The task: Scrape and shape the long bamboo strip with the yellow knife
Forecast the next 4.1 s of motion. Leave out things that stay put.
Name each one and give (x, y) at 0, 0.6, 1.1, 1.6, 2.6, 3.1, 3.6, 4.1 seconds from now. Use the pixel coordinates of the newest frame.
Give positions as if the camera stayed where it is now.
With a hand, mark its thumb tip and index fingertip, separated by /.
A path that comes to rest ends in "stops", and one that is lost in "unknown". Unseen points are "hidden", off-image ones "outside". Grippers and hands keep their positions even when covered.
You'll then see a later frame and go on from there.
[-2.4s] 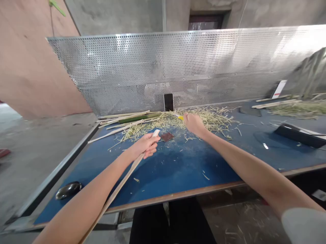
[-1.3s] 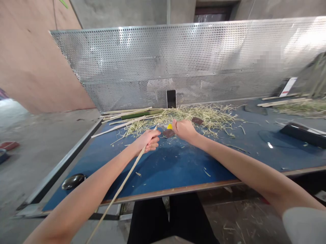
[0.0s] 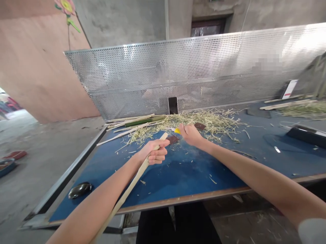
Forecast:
long pale bamboo strip: (132, 184) (131, 188) (135, 190) (150, 183) (135, 187) (133, 190) (133, 191) (137, 187)
yellow utility knife: (177, 131) (176, 136) (175, 134) (186, 126) (179, 128) (172, 138) (171, 136) (182, 124)
left hand: (169, 143)/(159, 147) (169, 142)/(160, 147) (168, 140)/(158, 147) (184, 156)/(176, 158) (171, 141)/(168, 147) (167, 142)/(164, 146) (165, 141)/(159, 145) (173, 146)/(166, 151)
right hand: (179, 126)/(181, 135) (177, 129)/(182, 139) (178, 128)/(182, 135) (186, 123)/(188, 128) (181, 124)/(184, 131) (177, 136)/(174, 133) (173, 131)/(178, 136) (185, 120)/(187, 128)

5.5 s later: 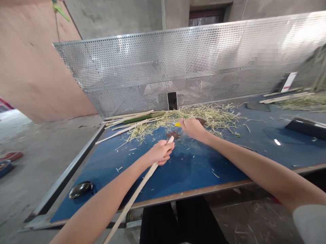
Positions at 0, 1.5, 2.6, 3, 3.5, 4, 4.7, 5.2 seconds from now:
long pale bamboo strip: (140, 187) (151, 160) (148, 167) (147, 167) (148, 169) (147, 165) (150, 167) (148, 164)
yellow utility knife: (178, 125) (178, 139) (177, 140) (177, 138) (179, 132) (179, 141) (181, 138) (180, 143)
left hand: (177, 142)/(171, 149) (164, 138)/(163, 143) (165, 139)/(167, 143) (164, 138)/(164, 144) (169, 144)/(171, 147) (166, 140)/(168, 143) (172, 148)/(172, 151) (168, 146)/(166, 147)
right hand: (181, 121)/(183, 126) (176, 140)/(182, 143) (174, 142)/(181, 144) (173, 141)/(181, 142) (176, 133)/(185, 137) (176, 143)/(185, 144) (178, 140)/(184, 142) (177, 146)/(184, 147)

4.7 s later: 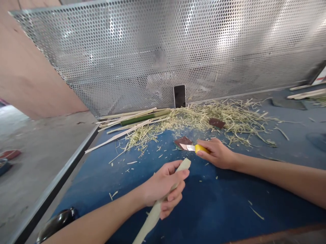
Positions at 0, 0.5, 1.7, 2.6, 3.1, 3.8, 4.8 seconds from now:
long pale bamboo strip: (160, 203) (155, 198) (157, 201) (164, 199) (163, 198) (161, 199) (156, 200)
yellow utility knife: (198, 148) (197, 157) (196, 152) (196, 151) (195, 151) (193, 157) (193, 143)
left hand: (192, 171)/(190, 174) (184, 167)/(182, 169) (181, 162)/(177, 172) (181, 162)/(174, 161) (180, 159)/(176, 163) (180, 163)/(174, 175) (182, 173)/(168, 181)
right hand: (195, 152)/(203, 155) (195, 162)/(203, 161) (194, 155)/(199, 157) (194, 154)/(200, 156) (193, 154)/(199, 156) (192, 160)/(197, 161) (192, 144)/(199, 145)

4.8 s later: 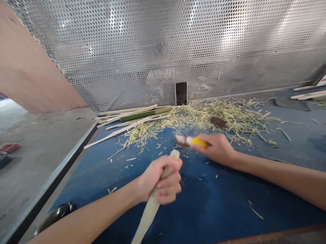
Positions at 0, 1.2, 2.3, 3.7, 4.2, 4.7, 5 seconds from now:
long pale bamboo strip: (155, 198) (161, 199) (151, 197) (145, 199) (148, 210) (156, 202) (156, 202)
yellow utility knife: (194, 141) (194, 154) (194, 149) (195, 149) (200, 129) (194, 140) (192, 151)
left hand: (182, 172)/(168, 179) (186, 160)/(167, 178) (183, 157)/(177, 162) (183, 163)/(174, 166) (189, 168)/(184, 177) (180, 158)/(182, 159) (179, 157)/(180, 155)
right hand: (192, 142)/(199, 143) (191, 159)/(198, 159) (192, 152)/(198, 152) (192, 151)/(199, 150) (197, 133)/(206, 138) (192, 143)/(202, 146) (188, 152)/(201, 158)

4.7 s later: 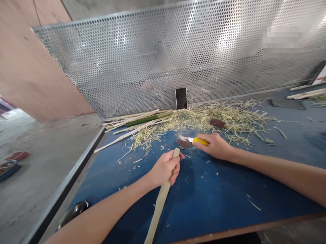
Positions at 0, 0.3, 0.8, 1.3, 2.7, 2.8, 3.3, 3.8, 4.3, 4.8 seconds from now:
long pale bamboo strip: (162, 196) (162, 196) (163, 195) (165, 199) (162, 187) (163, 186) (165, 187) (165, 188) (163, 187) (164, 194)
yellow utility knife: (195, 140) (193, 150) (192, 152) (193, 152) (194, 137) (193, 141) (194, 144) (193, 143) (191, 138) (195, 132)
left hand: (183, 156)/(184, 157) (181, 156)/(183, 154) (185, 153)/(178, 162) (185, 154)/(180, 164) (184, 141)/(176, 145) (183, 142)/(176, 144) (190, 149)/(185, 151) (190, 147)/(183, 150) (188, 142)/(183, 147) (197, 156)/(187, 160)
right hand: (193, 143)/(203, 146) (190, 151)/(202, 156) (190, 155)/(201, 158) (190, 154)/(199, 156) (192, 141)/(199, 142) (190, 145)/(197, 145) (191, 148)/(197, 149) (190, 146)/(196, 148) (188, 143)/(194, 142) (194, 134)/(201, 137)

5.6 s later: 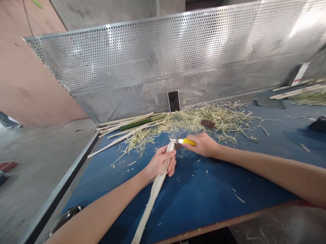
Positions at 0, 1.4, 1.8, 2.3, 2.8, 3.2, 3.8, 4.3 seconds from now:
long pale bamboo strip: (154, 192) (151, 196) (152, 193) (157, 192) (162, 193) (162, 192) (165, 195) (165, 193)
yellow utility knife: (185, 141) (188, 134) (186, 146) (186, 145) (185, 138) (187, 150) (187, 138) (186, 140)
left hand: (177, 151)/(175, 153) (185, 160)/(175, 161) (179, 158)/(171, 162) (179, 156)/(169, 162) (184, 159)/(173, 163) (182, 158)/(170, 165) (187, 166)/(176, 166) (187, 159)/(183, 162)
right hand: (183, 145)/(191, 146) (186, 135)/(196, 137) (184, 150)/(193, 150) (182, 151)/(190, 149) (183, 140)/(193, 143) (186, 154)/(193, 152) (184, 140)/(194, 143) (184, 143)/(194, 145)

